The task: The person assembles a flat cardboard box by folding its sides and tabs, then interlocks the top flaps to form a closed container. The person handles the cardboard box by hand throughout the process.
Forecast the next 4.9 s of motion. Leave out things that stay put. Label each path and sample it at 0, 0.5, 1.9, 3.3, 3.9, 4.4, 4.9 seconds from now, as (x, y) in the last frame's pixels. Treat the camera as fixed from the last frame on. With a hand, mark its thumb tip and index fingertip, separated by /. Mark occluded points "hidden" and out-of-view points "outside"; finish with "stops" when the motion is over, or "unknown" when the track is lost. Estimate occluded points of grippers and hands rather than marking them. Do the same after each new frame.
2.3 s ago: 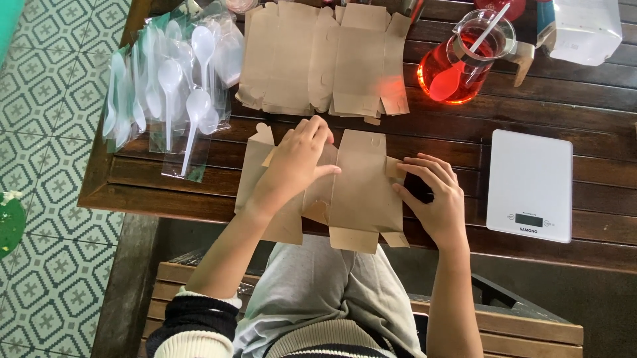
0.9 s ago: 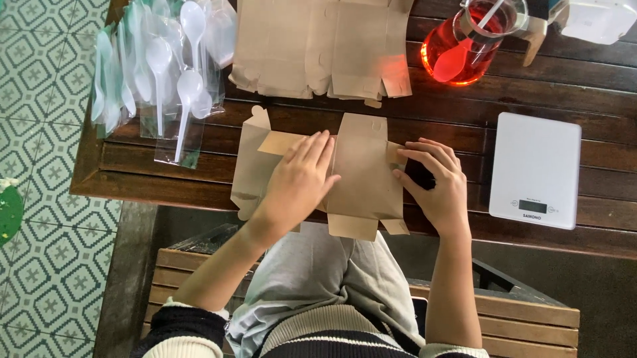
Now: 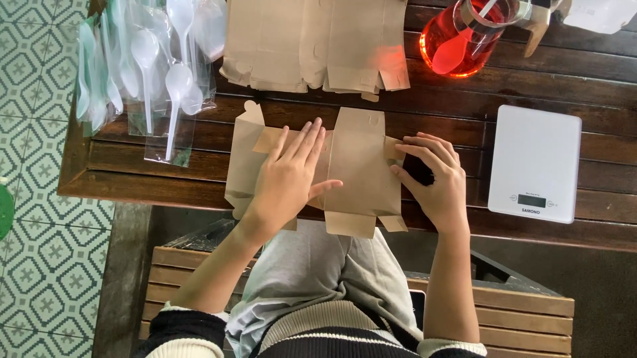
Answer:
brown cardboard box blank: (320, 169) (320, 169) (313, 174) (320, 174) (322, 174) (314, 173) (298, 170)
left hand: (343, 185)/(323, 131) (355, 190)/(337, 130) (333, 172)/(320, 130) (332, 168)/(329, 139) (331, 168)/(331, 139) (303, 156)/(302, 124) (292, 167)/(292, 153)
right hand: (391, 166)/(398, 149) (390, 167)/(397, 148) (356, 144)/(362, 109) (360, 167)/(371, 134) (380, 165)/(391, 135) (376, 168)/(388, 127) (373, 143)/(373, 138)

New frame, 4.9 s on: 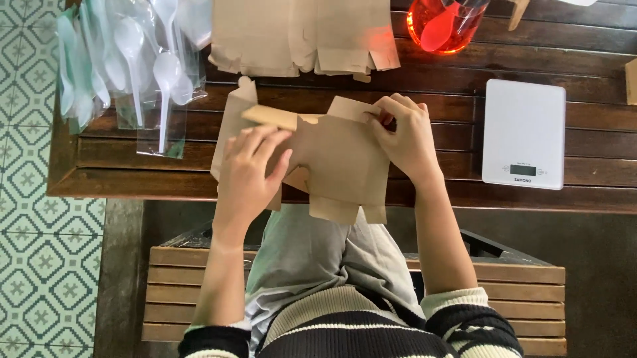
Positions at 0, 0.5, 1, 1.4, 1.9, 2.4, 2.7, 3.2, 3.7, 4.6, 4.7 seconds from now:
brown cardboard box blank: (301, 154) (305, 154) (309, 157) (335, 138) (307, 130) (308, 131) (306, 127) (305, 127) (308, 129) (311, 125) (311, 125)
left hand: (294, 151)/(293, 138) (312, 149)/(307, 115) (316, 127)/(306, 74) (268, 109)/(260, 108) (278, 179)/(255, 161) (368, 196)/(350, 159) (352, 175)/(341, 154) (336, 164)/(334, 169) (358, 199)/(351, 162) (332, 229)/(321, 164) (315, 233)/(326, 169)
right hand: (371, 124)/(371, 119) (361, 135)/(362, 112) (363, 120)/(362, 120) (352, 50)/(360, 56) (358, 114)/(352, 103) (375, 160)/(386, 133) (343, 185)/(354, 148) (364, 204)/(372, 166) (373, 193)/(378, 173) (354, 210)/(350, 172) (354, 206)/(351, 173)

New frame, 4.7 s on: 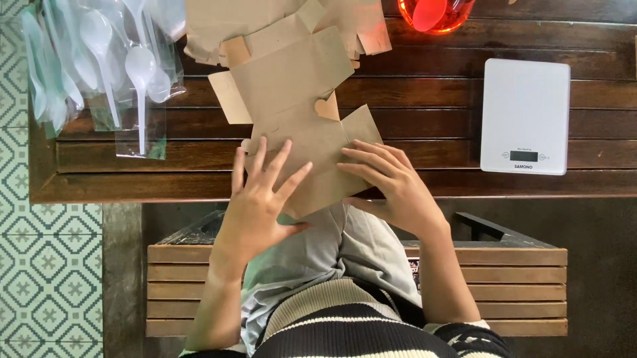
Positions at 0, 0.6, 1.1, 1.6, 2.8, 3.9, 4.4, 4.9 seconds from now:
brown cardboard box blank: (294, 117) (290, 109) (288, 109) (290, 109) (310, 137) (306, 151) (307, 111) (306, 104)
left hand: (306, 229)/(312, 164) (295, 173)/(267, 177) (314, 175)/(281, 149) (288, 181)/(263, 154) (273, 205)/(299, 167) (273, 190)/(266, 185) (276, 143)/(254, 119) (285, 133)/(239, 84)
right hand: (343, 201)/(338, 167) (336, 153)/(357, 140) (321, 171)/(329, 130) (354, 155)/(366, 123) (348, 136)/(341, 129) (346, 185)/(351, 171) (350, 136)/(370, 139) (345, 119)/(377, 72)

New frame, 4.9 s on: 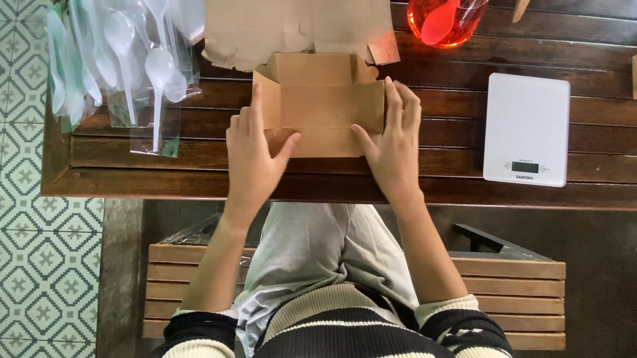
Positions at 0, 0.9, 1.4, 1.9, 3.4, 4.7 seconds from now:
brown cardboard box blank: (318, 107) (316, 106) (321, 118) (339, 151) (302, 128) (316, 112)
left hand: (296, 135)/(256, 85) (292, 152)/(240, 98) (288, 151)/(230, 74) (333, 218)/(334, 202) (352, 199)/(363, 192) (296, 188)/(302, 186)
right hand: (355, 123)/(388, 79) (362, 142)/(383, 104) (361, 127)/(395, 73) (383, 145)/(405, 93) (294, 69)/(255, 29) (358, 186)/(360, 184)

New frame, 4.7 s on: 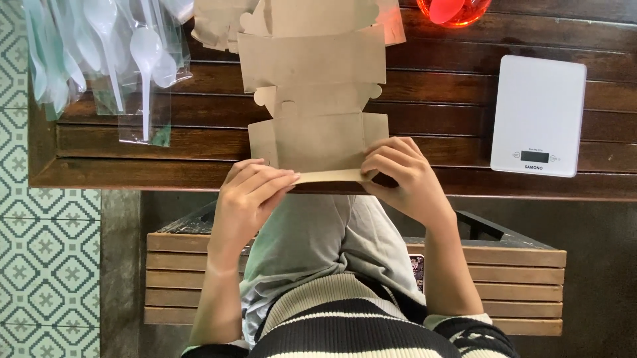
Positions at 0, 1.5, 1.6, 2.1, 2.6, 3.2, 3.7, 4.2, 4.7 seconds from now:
brown cardboard box blank: (317, 99) (320, 105) (317, 118) (321, 149) (323, 130) (319, 125) (317, 122) (321, 124) (329, 154)
left hand: (295, 182)/(301, 179) (295, 191)/(283, 194) (296, 208)/(287, 213) (295, 196)/(306, 192) (288, 167)/(281, 157) (313, 160)/(257, 103) (307, 170)/(269, 112) (285, 166)/(264, 120) (301, 227)/(302, 225)
right hand: (361, 178)/(363, 177) (367, 180)/(377, 182) (370, 195)/(380, 195) (372, 241)/(368, 200) (377, 152)/(411, 102) (339, 157)/(371, 107) (340, 162)/(366, 110) (364, 156)/(390, 106) (404, 179)/(396, 188)

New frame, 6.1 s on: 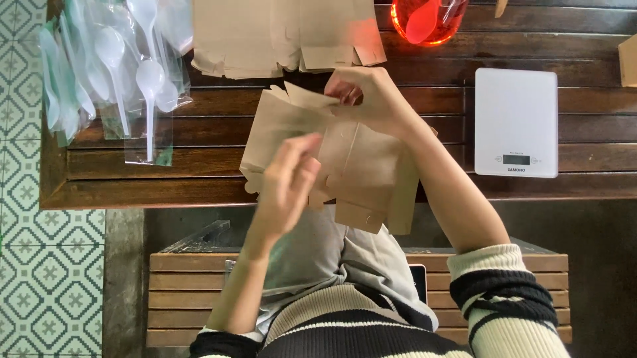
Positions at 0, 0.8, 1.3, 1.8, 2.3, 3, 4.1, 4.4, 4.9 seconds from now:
brown cardboard box blank: (333, 159) (292, 153) (327, 191) (321, 207) (318, 210) (322, 211) (326, 208) (327, 205) (316, 198)
left hand: (315, 162)/(321, 136) (277, 146)/(278, 136) (309, 181)/(311, 167) (317, 186)/(336, 169) (315, 185)/(303, 194) (319, 185)/(302, 181) (324, 194)/(309, 205) (329, 197)/(317, 206) (308, 188)/(294, 201)
right hand: (334, 111)/(332, 103) (332, 186)/(337, 147) (313, 160)/(293, 109) (335, 172)/(325, 167) (344, 180)/(341, 179) (345, 182)/(335, 180) (347, 188)/(343, 167) (349, 188)/(352, 177) (350, 173)/(345, 140)

